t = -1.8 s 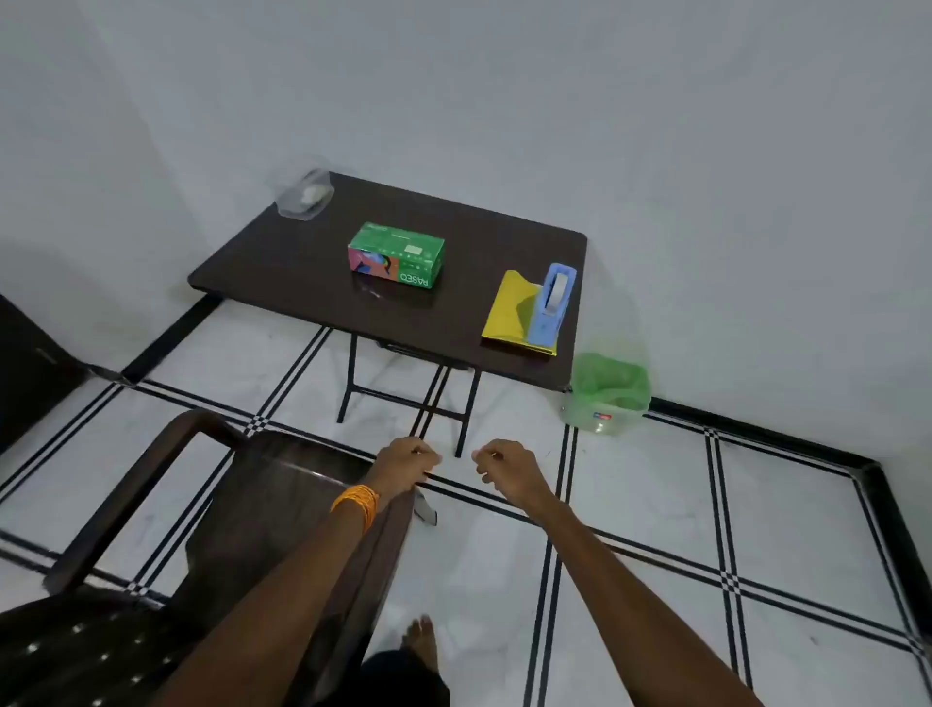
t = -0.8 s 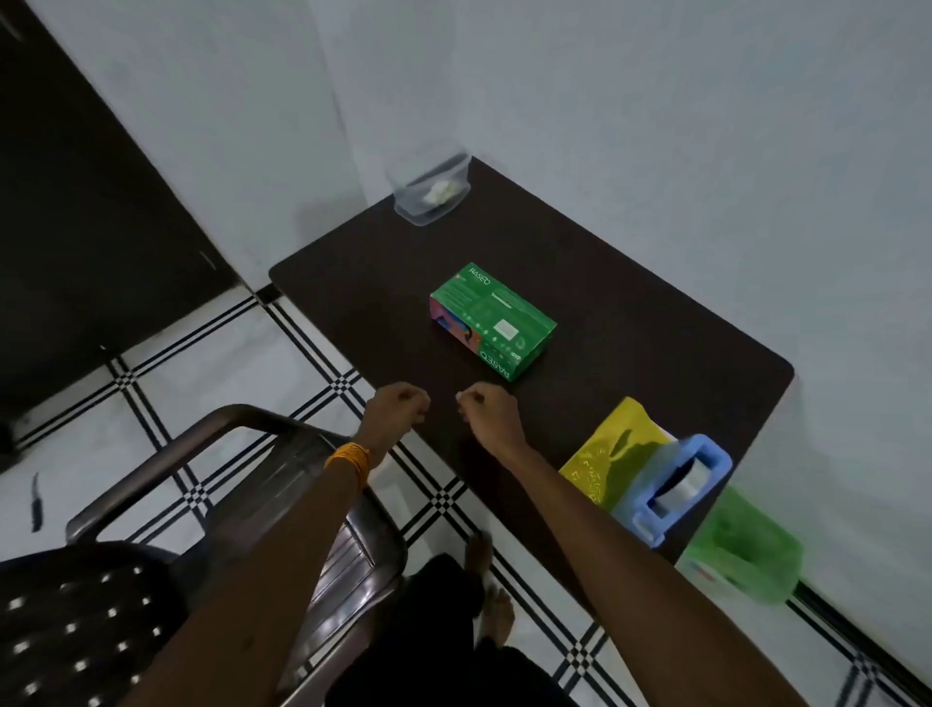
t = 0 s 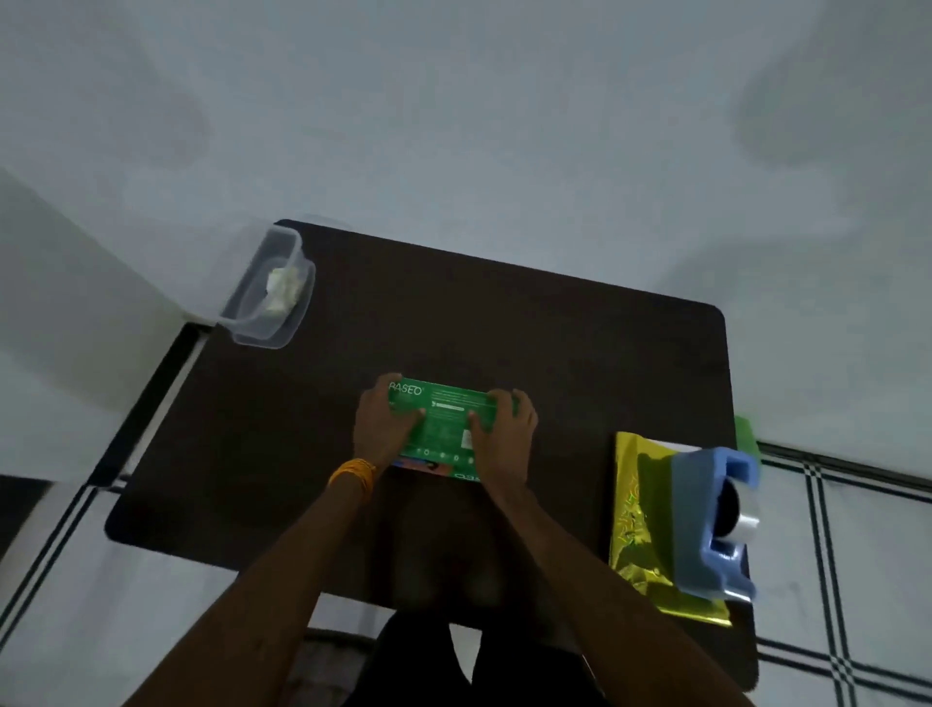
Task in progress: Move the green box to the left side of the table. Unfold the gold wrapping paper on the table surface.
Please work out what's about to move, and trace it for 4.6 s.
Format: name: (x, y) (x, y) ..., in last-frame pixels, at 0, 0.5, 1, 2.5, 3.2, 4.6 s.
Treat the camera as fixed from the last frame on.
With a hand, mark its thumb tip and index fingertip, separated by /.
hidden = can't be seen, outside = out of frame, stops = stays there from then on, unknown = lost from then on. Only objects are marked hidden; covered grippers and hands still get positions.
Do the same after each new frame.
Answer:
green Paseo tissue box: (444, 426) (456, 375) (460, 359) (229, 418) (223, 411) (223, 411)
gold foil wrapping paper: (650, 525) (650, 525) (650, 525) (650, 525) (650, 525) (500, 448)
blue tape dispenser: (717, 522) (717, 522) (717, 522) (717, 522) (717, 522) (601, 478)
left hand: (425, 417)/(404, 385) (441, 352)/(415, 323) (438, 346)/(416, 323) (171, 443)/(186, 435) (516, 494)/(518, 478) (459, 448)/(444, 411)
right hand: (471, 414)/(489, 396) (485, 359)/(509, 341) (481, 345)/(512, 331) (215, 448)/(230, 427) (570, 520)/(594, 505) (581, 503)/(639, 500)

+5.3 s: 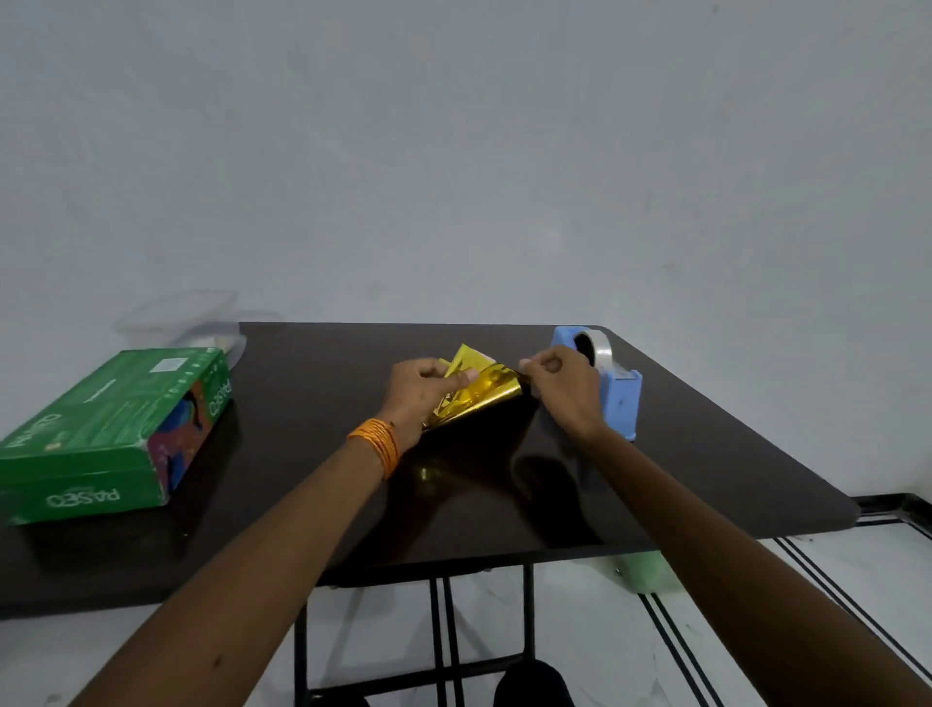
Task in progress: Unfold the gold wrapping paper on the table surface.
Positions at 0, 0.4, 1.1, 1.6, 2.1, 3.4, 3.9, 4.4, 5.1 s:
gold foil wrapping paper: (476, 388) (402, 383) (408, 387) (420, 385) (430, 374) (397, 424) (383, 452) (399, 443) (380, 445)
left hand: (478, 373)/(457, 385) (319, 355)/(319, 363) (293, 370)/(286, 369) (312, 396)/(308, 392) (304, 371)/(303, 378) (344, 398)/(329, 366) (308, 430)/(318, 392) (284, 438)/(302, 403) (309, 346)/(303, 344)
right hand: (526, 359)/(533, 368) (490, 386)/(508, 363) (488, 371)/(501, 367) (496, 375)/(514, 368) (510, 344)/(506, 336) (419, 397)/(431, 377) (439, 412)/(454, 406) (496, 365)/(500, 370) (413, 384)/(440, 396)

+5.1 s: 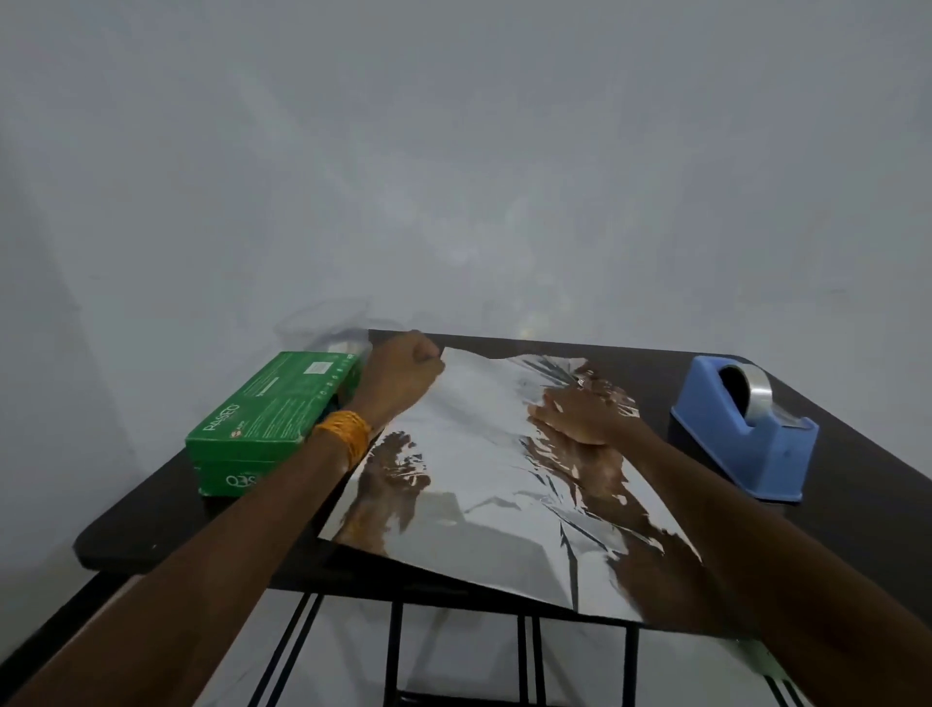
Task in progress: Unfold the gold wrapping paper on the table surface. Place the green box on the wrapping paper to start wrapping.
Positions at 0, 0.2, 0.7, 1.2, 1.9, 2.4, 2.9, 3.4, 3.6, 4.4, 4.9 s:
green Paseo tissue box: (272, 415) (272, 415) (272, 415) (272, 415) (298, 419) (493, 369) (533, 383) (534, 398) stops
gold foil wrapping paper: (505, 469) (519, 470) (522, 467) (518, 471) (540, 494) (540, 494) (540, 494) (540, 494) (540, 494) (535, 484) (532, 484)
left hand: (441, 361)/(434, 359) (499, 392)/(486, 379) (501, 417)/(481, 405) (486, 394)/(467, 363) (332, 429)/(266, 380) (474, 395)/(468, 326) (497, 391)/(489, 377) (504, 401)/(495, 400) (505, 403)/(492, 398) (444, 353)/(435, 352) (455, 368)/(457, 367)
right hand: (531, 406)/(556, 420) (533, 402)/(545, 392) (550, 381)/(566, 376) (549, 383)/(568, 369) (489, 391)/(506, 373) (561, 328)/(549, 348) (590, 360)/(593, 381) (584, 376)/(588, 403) (588, 379)/(591, 407) (610, 375)/(603, 381) (575, 373)/(580, 376)

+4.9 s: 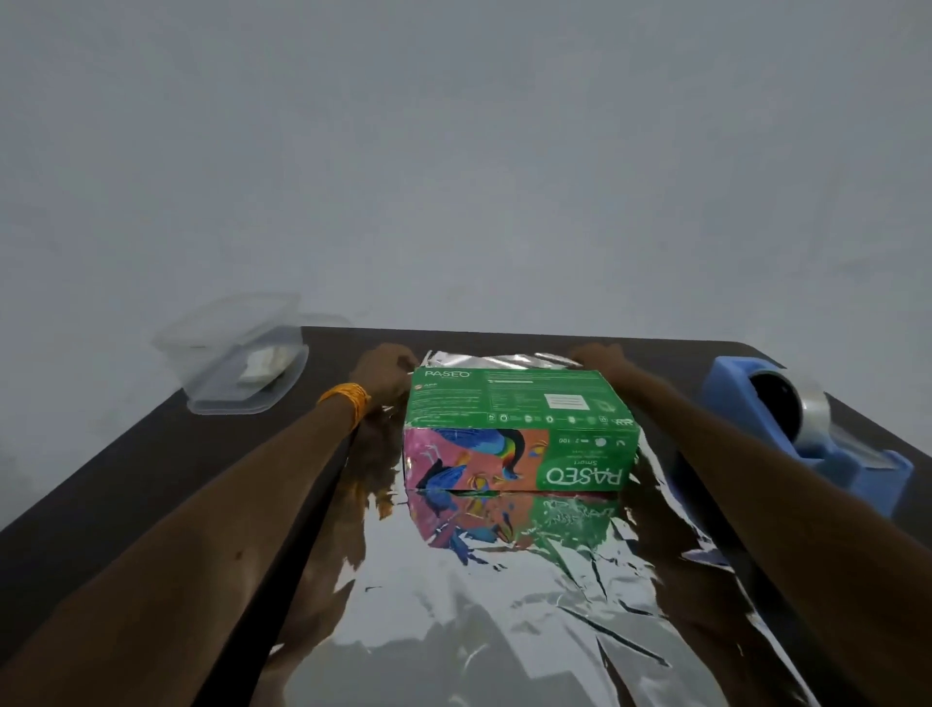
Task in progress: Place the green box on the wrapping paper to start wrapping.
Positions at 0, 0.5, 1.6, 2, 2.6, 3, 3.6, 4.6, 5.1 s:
green Paseo tissue box: (517, 427) (517, 427) (517, 427) (514, 446) (516, 438) (517, 462) (523, 465) (521, 460) (523, 455)
gold foil wrapping paper: (517, 547) (528, 605) (549, 626) (560, 704) (565, 660) outside outside outside (589, 692)
left hand: (413, 376)/(416, 374) (391, 360)/(395, 306) (491, 443)/(486, 384) (487, 459)/(488, 410) (491, 444)/(500, 400) (499, 463)/(500, 426) (522, 452)/(518, 434) (539, 456)/(544, 422) (541, 453)/(547, 414)
right hand: (562, 375)/(568, 378) (619, 373)/(610, 366) (549, 439)/(570, 428) (546, 450)/(556, 425) (549, 444)/(553, 421) (557, 459)/(570, 453) (563, 468)/(571, 447) (683, 445)/(676, 464) (658, 409)/(635, 435)

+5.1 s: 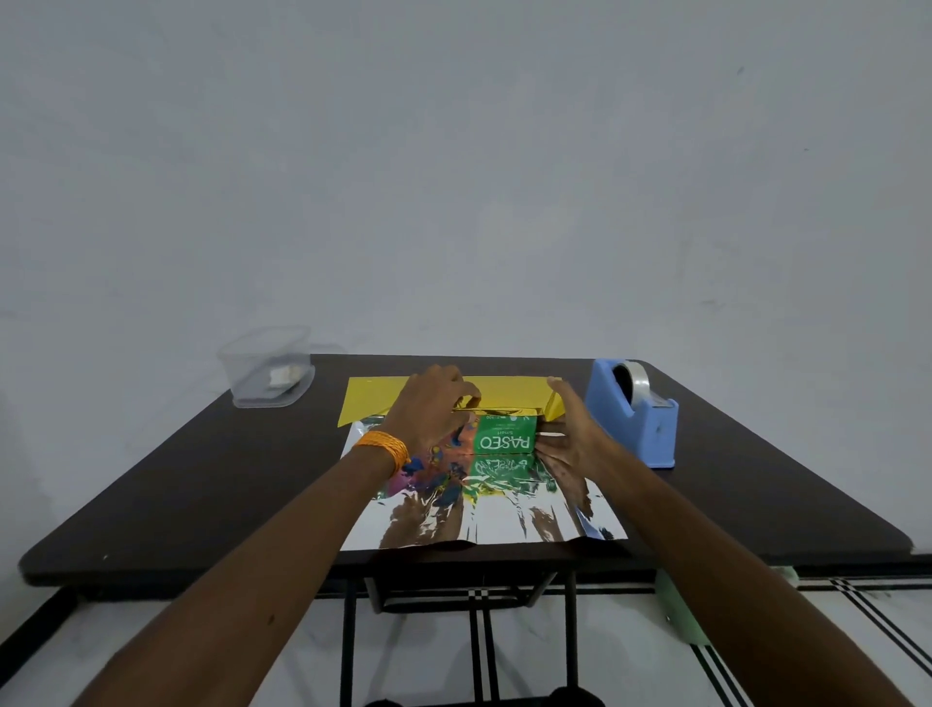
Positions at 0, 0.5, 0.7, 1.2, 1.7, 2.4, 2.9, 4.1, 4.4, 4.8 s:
left hand: (473, 409)/(478, 388) (470, 407)/(478, 386) (465, 408)/(475, 388) (466, 412)/(476, 392) (443, 408)/(444, 391) (449, 413)/(448, 383) (462, 404)/(464, 397) (471, 405)/(471, 392) stops
right hand: (542, 381)/(537, 405) (544, 375)/(532, 418) (553, 378)/(543, 413) (485, 404)/(483, 393) (481, 416)/(482, 402) (481, 420)/(481, 403) (479, 415)/(480, 399) (627, 410)/(669, 409) (615, 406)/(645, 422) (630, 381)/(641, 402)

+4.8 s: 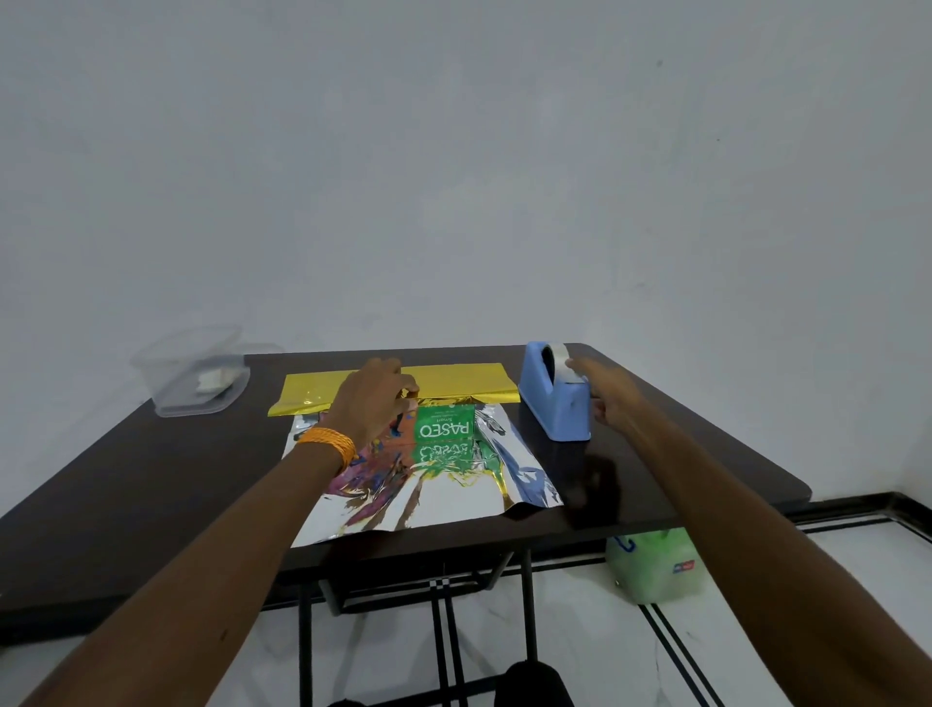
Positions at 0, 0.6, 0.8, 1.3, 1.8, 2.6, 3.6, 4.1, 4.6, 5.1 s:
left hand: (414, 398)/(414, 385) (414, 397)/(414, 384) (414, 398)/(413, 386) (414, 398)/(413, 386) (414, 397)/(413, 385) (385, 400)/(387, 389) stops
right hand: (568, 363)/(579, 383) (563, 363)/(570, 369) (569, 369)/(573, 372) (569, 386)/(571, 403) (529, 370)/(532, 362) (427, 405)/(425, 365) (404, 409)/(406, 418) (404, 405)/(406, 413) (404, 402)/(417, 427) (411, 416)/(436, 436)

